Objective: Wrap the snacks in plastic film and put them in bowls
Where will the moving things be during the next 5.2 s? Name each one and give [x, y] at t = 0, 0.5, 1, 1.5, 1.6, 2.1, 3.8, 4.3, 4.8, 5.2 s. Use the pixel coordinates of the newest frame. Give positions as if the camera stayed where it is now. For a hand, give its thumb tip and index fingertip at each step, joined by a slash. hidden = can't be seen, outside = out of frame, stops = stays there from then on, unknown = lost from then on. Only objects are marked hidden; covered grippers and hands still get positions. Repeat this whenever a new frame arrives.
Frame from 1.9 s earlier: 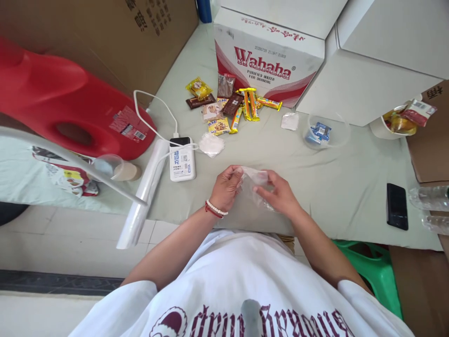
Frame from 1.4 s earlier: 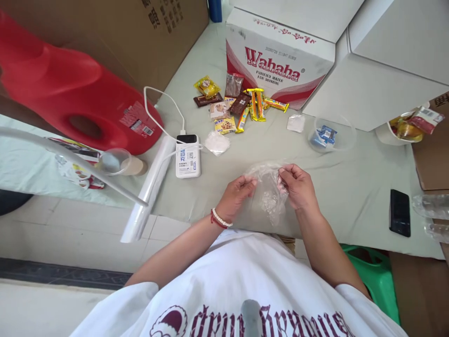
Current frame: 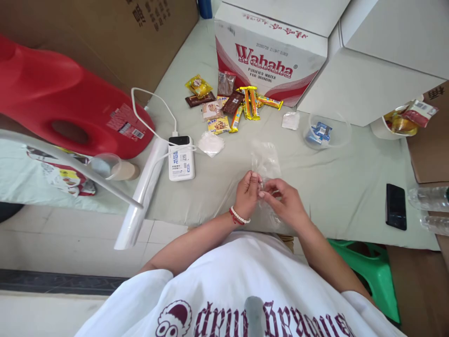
clear plastic film sheet: [267, 173] [268, 158] [270, 163] [266, 176] [267, 170] [265, 180] [265, 180] [265, 180] [265, 180] [257, 172]
bunch of yellow snack bars: [250, 103] [250, 103] [250, 103] [250, 103] [250, 103] [250, 103] [269, 113] [252, 174] [259, 175] [259, 175]
left hand: [259, 171]/[260, 184] [234, 159]/[230, 170] [257, 182]/[258, 167] [238, 202]/[243, 195] [239, 189]/[242, 179] [238, 192]/[239, 179] [239, 202]/[237, 183] [233, 207]/[226, 185] [227, 226]/[236, 199] [227, 169]/[225, 177]
right hand: [268, 190]/[271, 189] [304, 172]/[306, 175] [295, 174]/[296, 177] [293, 173]/[295, 176] [292, 174]/[294, 177] [295, 141]/[294, 143] [271, 133]/[274, 124] [255, 182]/[259, 167] [273, 218]/[268, 206] [281, 176]/[276, 177]

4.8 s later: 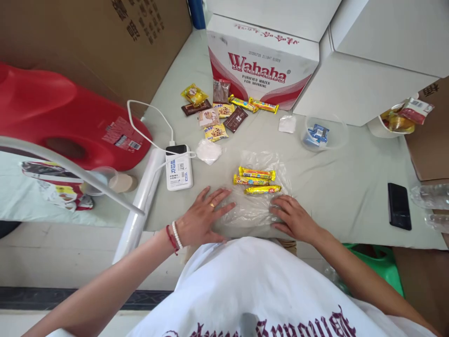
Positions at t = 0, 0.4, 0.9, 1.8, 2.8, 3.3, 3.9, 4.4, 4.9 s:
clear plastic film sheet: [258, 192] [256, 177] [259, 176] [267, 181] [263, 176] [301, 156] [313, 130] [318, 132] [318, 132]
bunch of yellow snack bars: [257, 181] [257, 181] [257, 181] [262, 180] [262, 173] [300, 156] [313, 130] [318, 132] [318, 132]
clear plastic film sheet: [208, 151] [208, 151] [208, 151] [208, 151] [208, 151] [208, 151] [208, 151] [208, 151] [248, 153]
left hand: [227, 234]/[236, 206] [225, 176]/[224, 184] [239, 177]/[220, 156] [250, 179]/[259, 175] [263, 182]/[263, 179] [238, 196]/[233, 181] [227, 202]/[226, 194] [224, 200]/[228, 197] [239, 181]/[238, 174]
right hand: [274, 224]/[269, 212] [280, 180]/[275, 182] [253, 159]/[251, 153] [259, 192]/[249, 191] [268, 181]/[260, 179] [306, 160]/[311, 146] [315, 134]/[321, 136] [237, 147]/[235, 149] [247, 165]/[251, 166]

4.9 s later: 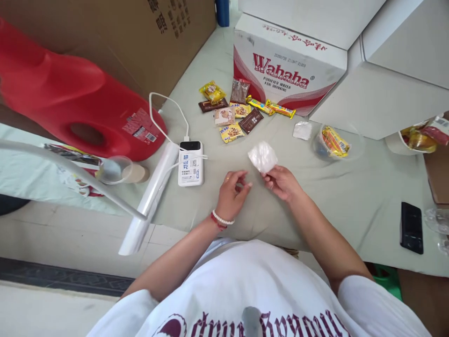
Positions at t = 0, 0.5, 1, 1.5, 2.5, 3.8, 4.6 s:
clear plastic film sheet: [262, 157] [263, 175] [269, 183] [269, 193] [278, 188] [261, 204] [268, 198]
folded plastic film piece: hidden [309, 157] [293, 129] stops
left hand: [250, 184]/[249, 177] [259, 179]/[256, 183] [262, 187]/[258, 187] [270, 191]/[264, 194] [261, 189]/[256, 192] [245, 205]/[242, 205] [253, 195]/[246, 199]
right hand: [260, 169]/[263, 170] [304, 167]/[305, 172] [274, 175]/[272, 177] [270, 188]/[271, 186] [294, 186]/[293, 187] [273, 190]/[273, 190] [267, 198]/[265, 200]

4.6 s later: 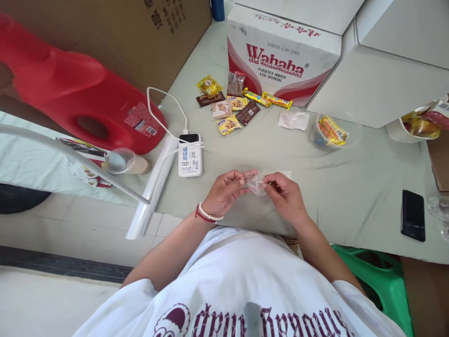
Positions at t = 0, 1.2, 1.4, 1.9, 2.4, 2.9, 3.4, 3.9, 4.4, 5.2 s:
clear plastic film sheet: [261, 183] [260, 180] [261, 183] [264, 189] [261, 192] [262, 186] [256, 184] [256, 179] [264, 186] [261, 173]
left hand: [246, 181]/[241, 186] [238, 185]/[237, 183] [247, 170]/[244, 170] [259, 179]/[260, 180] [256, 183]/[258, 182] [240, 174]/[245, 173] [254, 190]/[246, 175] [255, 178]/[247, 164] [229, 185]/[232, 176] [255, 191]/[253, 162]
right hand: [262, 185]/[260, 187] [279, 174]/[277, 175] [275, 183]/[272, 183] [274, 188]/[279, 173] [268, 182]/[272, 169] [296, 168]/[297, 168] [257, 187]/[257, 188] [263, 170]/[265, 174] [301, 175]/[303, 179] [285, 160]/[285, 154]

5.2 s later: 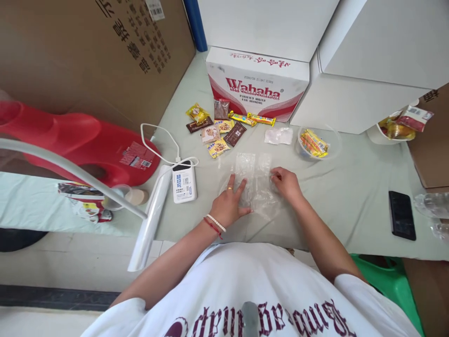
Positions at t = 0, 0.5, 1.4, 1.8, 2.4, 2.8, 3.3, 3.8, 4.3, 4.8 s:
clear plastic film sheet: [256, 185] [264, 191] [269, 200] stops
dark brown snack packet: [234, 134] [234, 134] [185, 108] [217, 138] [213, 134] [219, 114] [275, 213] [294, 224] [263, 202] [270, 201]
left hand: [249, 208]/[245, 180] [235, 199]/[237, 189] [236, 204]/[236, 189] [237, 204]/[235, 189] [236, 204]/[235, 189] [242, 212]/[233, 191] [231, 222]/[236, 213] [245, 215]/[246, 197] [242, 222]/[238, 199] [234, 209]/[243, 192]
right hand: [275, 175]/[274, 169] [280, 216]/[271, 206] [194, 121]/[194, 108] [221, 145]/[214, 132] [220, 140]/[218, 133] [221, 132]/[222, 122] [278, 219]/[274, 203] [298, 231]/[293, 212] [269, 209]/[263, 192] [294, 239]/[284, 236]

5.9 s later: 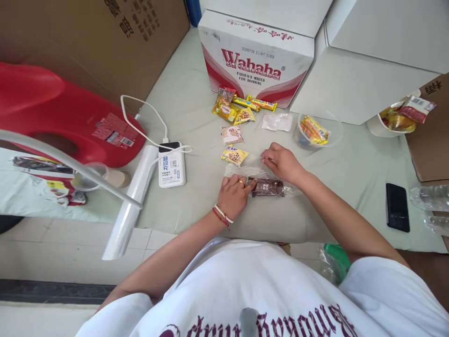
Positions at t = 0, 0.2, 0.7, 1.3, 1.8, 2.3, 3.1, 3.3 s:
clear plastic film sheet: [263, 183] [269, 185] [264, 186] [271, 187] [276, 193] [272, 191] [325, 143] hidden
dark brown snack packet: [266, 187] [260, 187] [260, 187] [273, 189] [274, 193] [275, 193] [327, 144] hidden
left hand: [248, 188]/[257, 182] [244, 192]/[253, 186] [239, 188]/[235, 181] [262, 188]/[271, 185] [264, 188]/[267, 184] [267, 190]/[259, 182] [264, 205]/[262, 181] [240, 203]/[237, 189]
right hand: [264, 162]/[262, 164] [266, 196]/[267, 198] [266, 198]/[266, 203] [283, 180]/[278, 164] [304, 202]/[299, 204] [290, 187]/[287, 188] [343, 139]/[335, 135] unknown

